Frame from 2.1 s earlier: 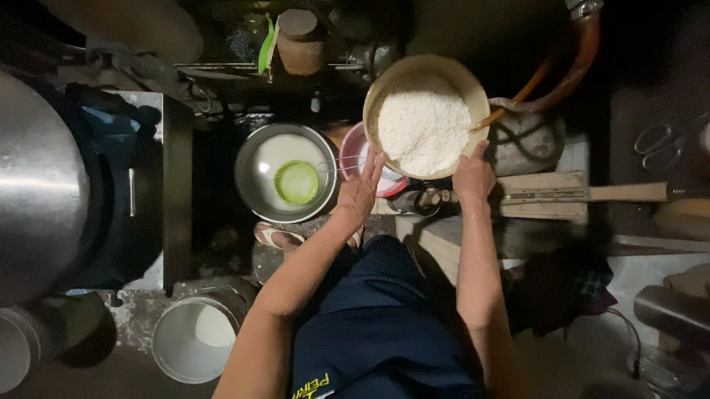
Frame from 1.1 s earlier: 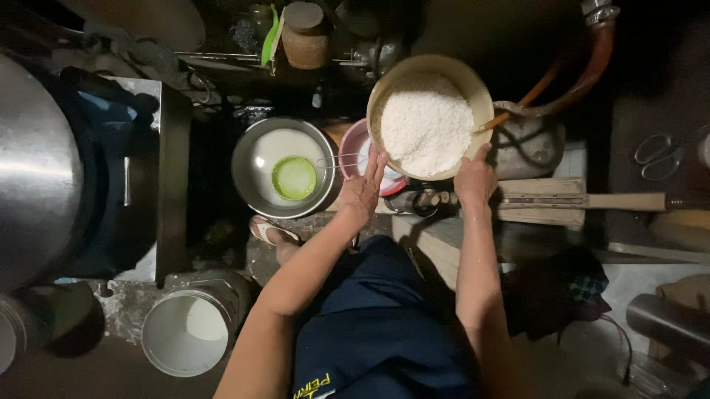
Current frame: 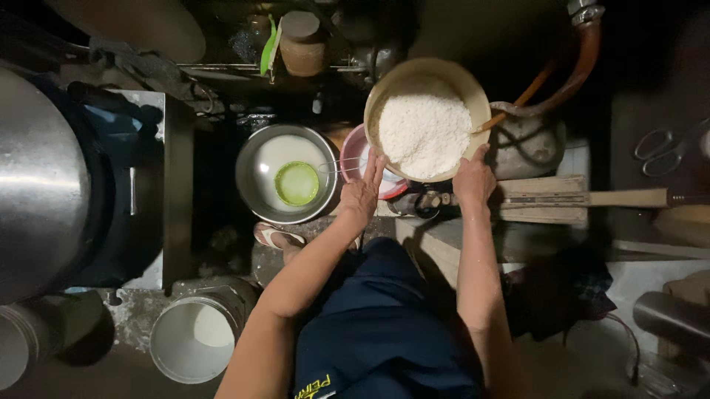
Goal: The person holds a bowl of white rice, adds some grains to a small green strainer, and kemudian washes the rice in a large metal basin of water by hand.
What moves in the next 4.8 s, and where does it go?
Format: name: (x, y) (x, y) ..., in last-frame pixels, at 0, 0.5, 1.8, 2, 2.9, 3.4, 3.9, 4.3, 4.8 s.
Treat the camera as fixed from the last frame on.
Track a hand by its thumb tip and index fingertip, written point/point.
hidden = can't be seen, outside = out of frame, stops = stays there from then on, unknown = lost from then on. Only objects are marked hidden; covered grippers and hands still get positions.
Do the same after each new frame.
thin orange hose: (524, 98) (524, 98) (524, 98) (524, 98) (529, 102) (523, 95) (512, 94) (509, 97) (507, 95)
right hand: (467, 163)/(488, 150) (466, 164)/(487, 150) (466, 164)/(488, 151) (466, 164)/(487, 151) (493, 120)/(489, 131) (485, 103)/(486, 110) (473, 106)/(473, 118) (478, 117)/(474, 117) (472, 115)/(473, 109)

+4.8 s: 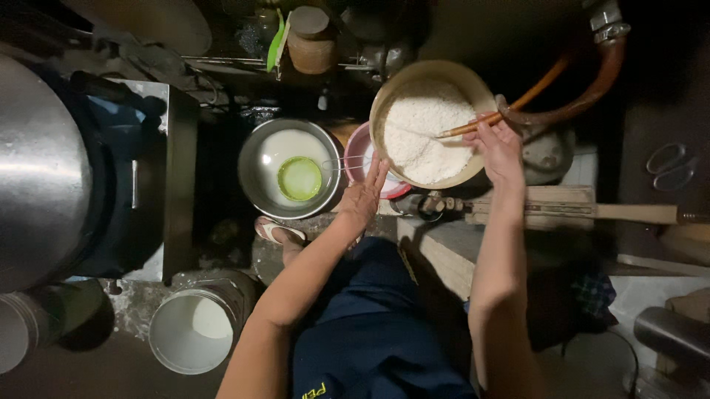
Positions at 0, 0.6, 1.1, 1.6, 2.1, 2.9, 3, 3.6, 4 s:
thin orange hose: (518, 104) (530, 101) (539, 110) (522, 113) (536, 112) stops
left hand: (366, 201)/(385, 168) (367, 200)/(386, 168) (368, 200)/(385, 167) (368, 201)/(386, 167) (366, 203)/(385, 168) (366, 203)/(385, 168) (366, 201)/(386, 166) (363, 210)/(360, 163) (266, 258)/(238, 230)
right hand: (482, 123)/(483, 116) (484, 106)/(489, 99) (494, 131)/(502, 141) (474, 136)/(482, 145) (492, 145)/(492, 149) (479, 169)/(493, 163) (478, 167)/(494, 160) stops

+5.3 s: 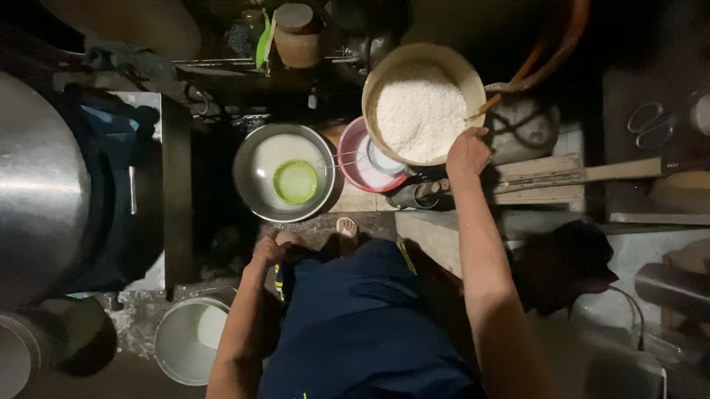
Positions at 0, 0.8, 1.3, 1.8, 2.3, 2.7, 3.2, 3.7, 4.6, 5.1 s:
left hand: (297, 246)/(282, 231) (383, 181)/(378, 135) (377, 189)/(377, 149) (380, 195)/(378, 148) (378, 193)/(376, 145) (376, 199)/(378, 146) (383, 193)/(377, 145) stops
right hand: (470, 144)/(487, 130) (375, 140)/(369, 126) (415, 150)/(403, 137) (390, 121)/(385, 119) (419, 132)/(406, 129) (419, 132)/(406, 128) (428, 146)/(421, 140) (433, 118)/(429, 113) (452, 131)/(453, 134) (439, 118)/(442, 118)

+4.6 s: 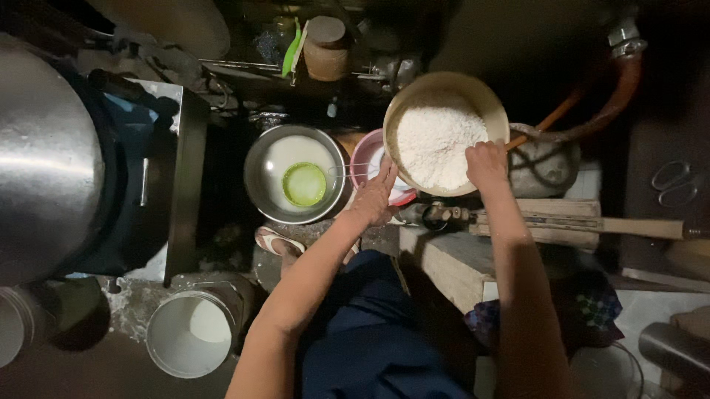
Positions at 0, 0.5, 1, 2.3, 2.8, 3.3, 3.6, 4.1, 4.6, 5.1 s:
left hand: (397, 218)/(397, 170) (397, 216)/(395, 170) (398, 218)/(395, 170) (388, 214)/(397, 171) (386, 213)/(394, 172) (380, 208)/(396, 172) (377, 206)/(397, 172) (387, 220)/(399, 176) stops
right hand: (474, 162)/(474, 166) (464, 151)/(466, 152) (451, 159)/(454, 146) (428, 168)/(430, 166) (485, 178)/(510, 162) (482, 184)/(509, 162) (484, 182)/(511, 162) (486, 179)/(511, 164) (527, 136)/(553, 125) (513, 139)/(508, 148)

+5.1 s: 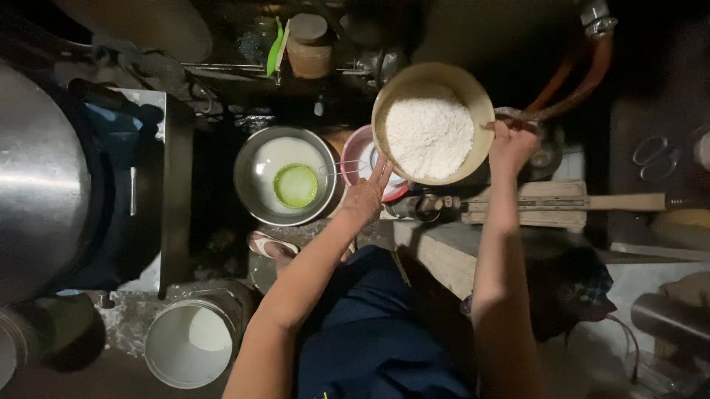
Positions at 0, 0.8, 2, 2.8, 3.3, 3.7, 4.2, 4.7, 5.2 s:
thin orange hose: (536, 105) (512, 104) (523, 105) (532, 107) stops
left hand: (379, 216)/(388, 170) (380, 217)/(389, 169) (381, 217)/(387, 170) (375, 217)/(387, 172) (369, 210)/(388, 170) (368, 208)/(388, 169) (370, 214)/(375, 171) (306, 231)/(292, 202) (329, 227)/(317, 201)
right hand: (498, 125)/(494, 134) (475, 120)/(484, 126) (480, 131)/(491, 139) (477, 162)/(487, 154) (480, 162)/(483, 155) (480, 160)/(485, 157) (481, 164)/(493, 151) (476, 165)/(495, 149) (474, 166)/(496, 149)

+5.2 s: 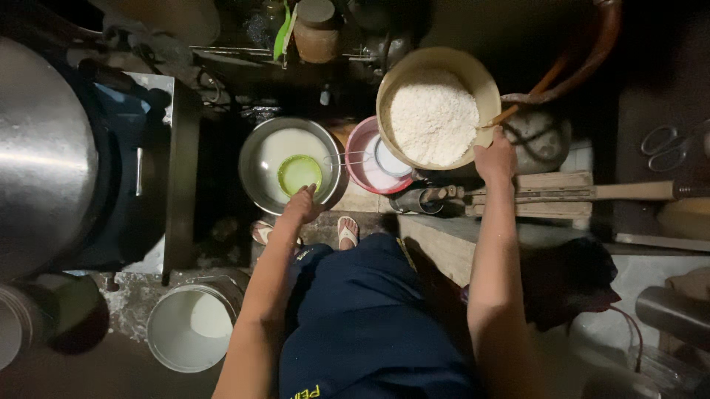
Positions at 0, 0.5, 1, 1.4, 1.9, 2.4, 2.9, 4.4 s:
left hand: (329, 211)/(318, 186) (312, 216)/(301, 196) (318, 216)/(307, 193) (312, 195)/(296, 197) (318, 215)/(305, 193) (319, 217)/(306, 194) (317, 219)/(307, 198) (373, 198)/(379, 158)
right hand: (476, 150)/(499, 134) (476, 149)/(499, 132) (475, 150)/(498, 133) (474, 150)/(496, 132) (476, 151)/(498, 133) (475, 151)/(498, 133) (476, 149)/(498, 133) (466, 163)/(494, 153)

